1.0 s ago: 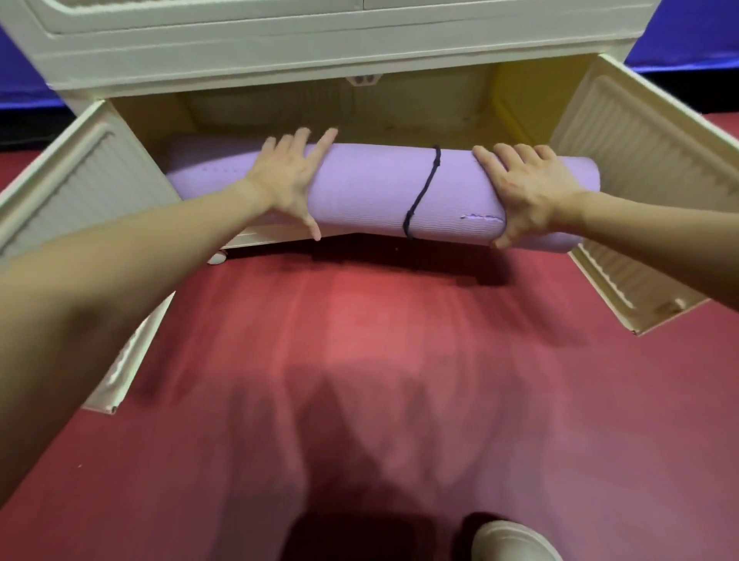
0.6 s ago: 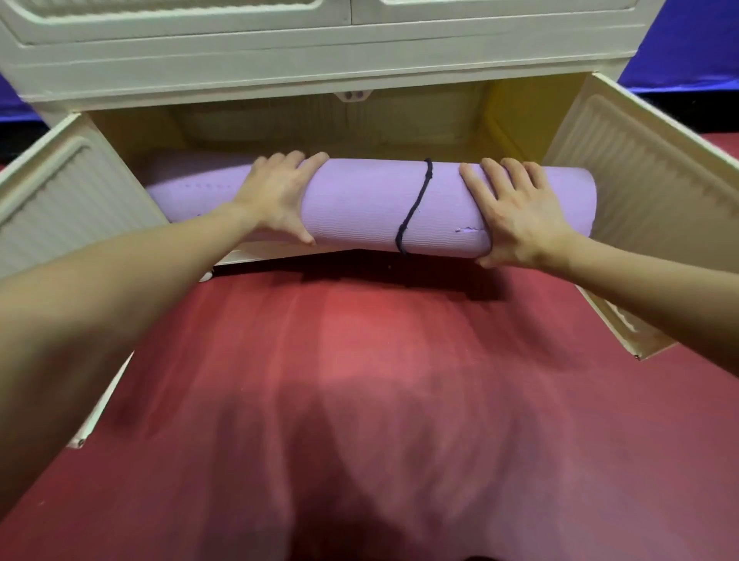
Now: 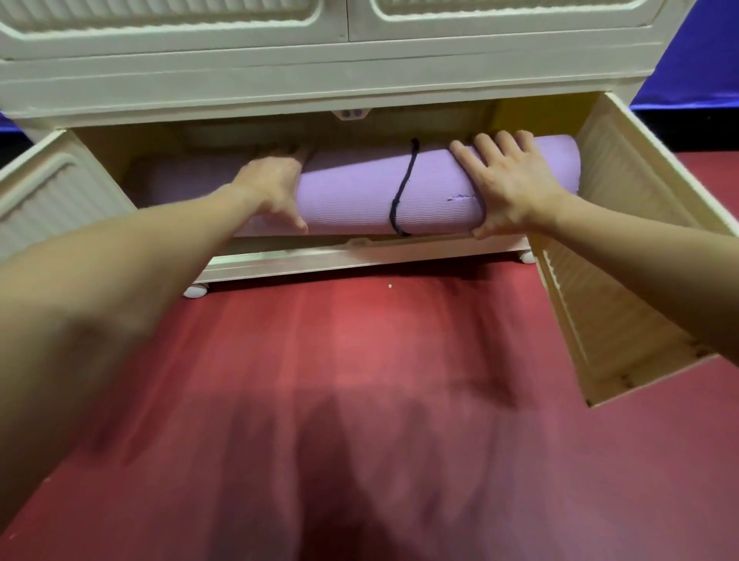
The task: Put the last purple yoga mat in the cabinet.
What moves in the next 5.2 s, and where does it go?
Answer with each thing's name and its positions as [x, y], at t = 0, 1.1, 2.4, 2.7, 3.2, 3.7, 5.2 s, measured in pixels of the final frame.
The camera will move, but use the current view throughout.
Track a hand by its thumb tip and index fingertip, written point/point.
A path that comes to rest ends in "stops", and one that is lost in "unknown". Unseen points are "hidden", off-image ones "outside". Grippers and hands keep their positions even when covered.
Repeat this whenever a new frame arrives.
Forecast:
rolled purple yoga mat: [352, 190] [361, 193] [321, 224] [321, 224] [321, 224] [321, 224] hidden
white ribbed cabinet door: [55, 206] [55, 206] [55, 206] [55, 206] [55, 206] [61, 286] [249, 199]
white ribbed cabinet door: [641, 260] [641, 260] [648, 197] [563, 210] [508, 195] [481, 191] [492, 170]
left hand: [309, 237]/[310, 144] [333, 221]/[314, 196] [314, 239]/[305, 198] [196, 299]/[191, 264] outside outside [341, 224]/[336, 236]
right hand: [480, 240]/[464, 146] [465, 227]/[450, 155] [551, 302]/[622, 214] [460, 277]/[492, 267] [370, 286]/[392, 220] [389, 196]/[393, 196] [371, 189]/[373, 187]

